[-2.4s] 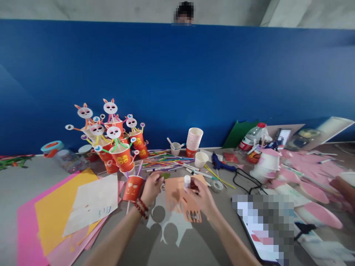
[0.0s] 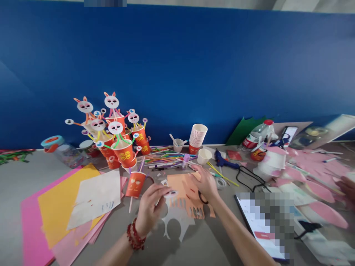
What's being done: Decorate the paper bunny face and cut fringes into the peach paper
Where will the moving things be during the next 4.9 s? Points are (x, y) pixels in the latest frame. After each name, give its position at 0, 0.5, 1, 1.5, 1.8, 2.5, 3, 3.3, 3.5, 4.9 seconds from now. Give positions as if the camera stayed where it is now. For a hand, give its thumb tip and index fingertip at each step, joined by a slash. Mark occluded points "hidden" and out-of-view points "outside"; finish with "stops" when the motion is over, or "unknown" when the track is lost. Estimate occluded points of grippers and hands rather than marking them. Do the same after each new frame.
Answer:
paper bunny face with green back: (171, 193) (176, 204) (170, 208) (173, 203) (179, 192) (174, 193) (173, 192) (174, 195) (178, 200) (176, 199)
small peach paper bunny ear: (192, 190) (192, 190) (192, 190) (192, 190) (192, 190) (192, 190) (192, 190) (192, 190) hidden (184, 199)
left hand: (167, 196)/(172, 190) (166, 206)/(175, 197) (165, 203)/(174, 203) (166, 198)/(169, 190) (172, 199)/(174, 198) (168, 194)/(168, 197) (169, 192)/(167, 195) (170, 194)/(168, 195) (168, 201)/(171, 200) (172, 200)/(169, 190)
right hand: (191, 173)/(191, 167) (195, 189)/(192, 188) (182, 203)/(179, 201) (180, 203)/(183, 206) (181, 200)/(185, 203) (175, 209)/(177, 210) (198, 192)/(197, 195) (197, 191)/(194, 192) (196, 191)/(192, 191) (186, 197)/(188, 201)

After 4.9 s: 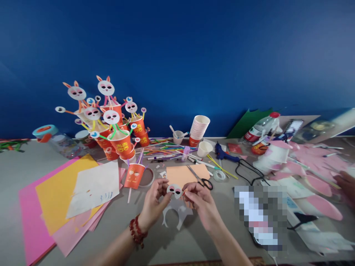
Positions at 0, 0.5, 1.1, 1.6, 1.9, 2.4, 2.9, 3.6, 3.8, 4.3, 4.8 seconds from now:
paper bunny face with green back: (175, 191) (174, 191) (178, 200) (177, 204) (176, 205) (177, 201) stops
small peach paper bunny ear: (183, 192) (182, 193) (189, 203) (184, 209) (185, 210) (181, 197) (178, 195) (177, 194) stops
left hand: (171, 191)/(168, 182) (171, 192)/(170, 192) (168, 202)/(172, 203) (169, 209)/(173, 207) (169, 210)/(170, 202) (175, 199)/(175, 198) (177, 196)/(173, 198) stops
right hand: (186, 190)/(187, 193) (183, 194)/(182, 199) (196, 206)/(195, 209) (191, 212)/(189, 214) (191, 212)/(190, 214) (188, 196)/(187, 200) (181, 190)/(181, 195) (179, 190)/(181, 196) (180, 191)/(181, 194) (179, 192)/(179, 194) (179, 195)/(177, 188)

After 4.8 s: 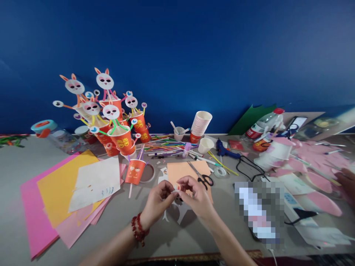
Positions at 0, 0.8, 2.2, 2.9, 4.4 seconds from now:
paper bunny face with green back: (178, 196) (176, 195) (172, 188) stops
small peach paper bunny ear: (179, 188) (173, 185) (167, 179) (167, 179) (170, 182)
left hand: (178, 191)/(173, 193) (177, 189)/(172, 193) (171, 185)/(167, 185) (171, 184)/(168, 186) (174, 186)/(169, 190)
right hand: (180, 191)/(178, 184) (191, 182)/(190, 183) (190, 186)/(186, 182) (189, 187)/(187, 185) (178, 181)/(181, 186)

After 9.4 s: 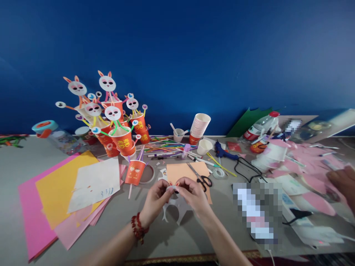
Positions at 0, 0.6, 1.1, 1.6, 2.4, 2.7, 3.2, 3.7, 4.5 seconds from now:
paper bunny face with green back: (173, 190) (173, 190) (174, 204) (177, 203) (174, 201) stops
small peach paper bunny ear: (170, 183) (171, 199) (171, 218) (174, 222) (173, 221) (173, 221) (174, 221) (173, 214) hidden
small peach paper bunny ear: (178, 184) (180, 200) (181, 219) (184, 223) (180, 220) (181, 219) (181, 218) (179, 211) (176, 215)
left hand: (174, 188)/(170, 191) (173, 189)/(170, 185) (171, 192)/(176, 194) (181, 211)/(182, 194) (179, 206)/(178, 195) (181, 210)/(178, 194) (183, 211)/(177, 195) (178, 204)/(174, 192) (177, 199)/(173, 200)
right hand: (176, 185)/(177, 189) (180, 190)/(177, 192) (181, 211)/(177, 214) (188, 218)/(181, 219) (187, 211)/(180, 215) (186, 212)/(181, 213) (186, 211)/(180, 212) (181, 203)/(184, 208) (180, 206)/(185, 210)

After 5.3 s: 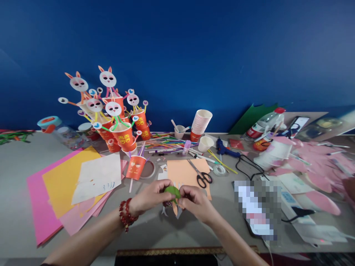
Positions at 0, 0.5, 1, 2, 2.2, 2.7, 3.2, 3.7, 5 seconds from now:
paper bunny face with green back: (172, 194) (172, 195) (170, 194) (162, 185) (161, 182) (164, 180) (168, 176) stops
small peach paper bunny ear: (175, 209) (175, 209) (175, 210) hidden hidden hidden hidden (174, 186) (175, 188)
blue hot glue gun: (224, 149) (224, 149) (224, 149) (224, 149) (224, 149) (246, 138) (225, 170) (201, 195) (200, 196)
left hand: (177, 196)/(173, 196) (176, 199)/(173, 199) (176, 199)/(174, 199) (169, 184)/(165, 187) (168, 182)/(164, 186) (170, 181)/(167, 184) (173, 176)/(172, 178) (172, 179)/(172, 180) (172, 181)/(172, 182)
right hand: (180, 201)/(185, 203) (180, 202)/(184, 204) (179, 199)/(182, 203) (230, 154)/(227, 147) (228, 154)/(224, 147) (243, 140)/(238, 139) (225, 177)/(218, 174) (208, 197)/(202, 193) (205, 196)/(204, 196)

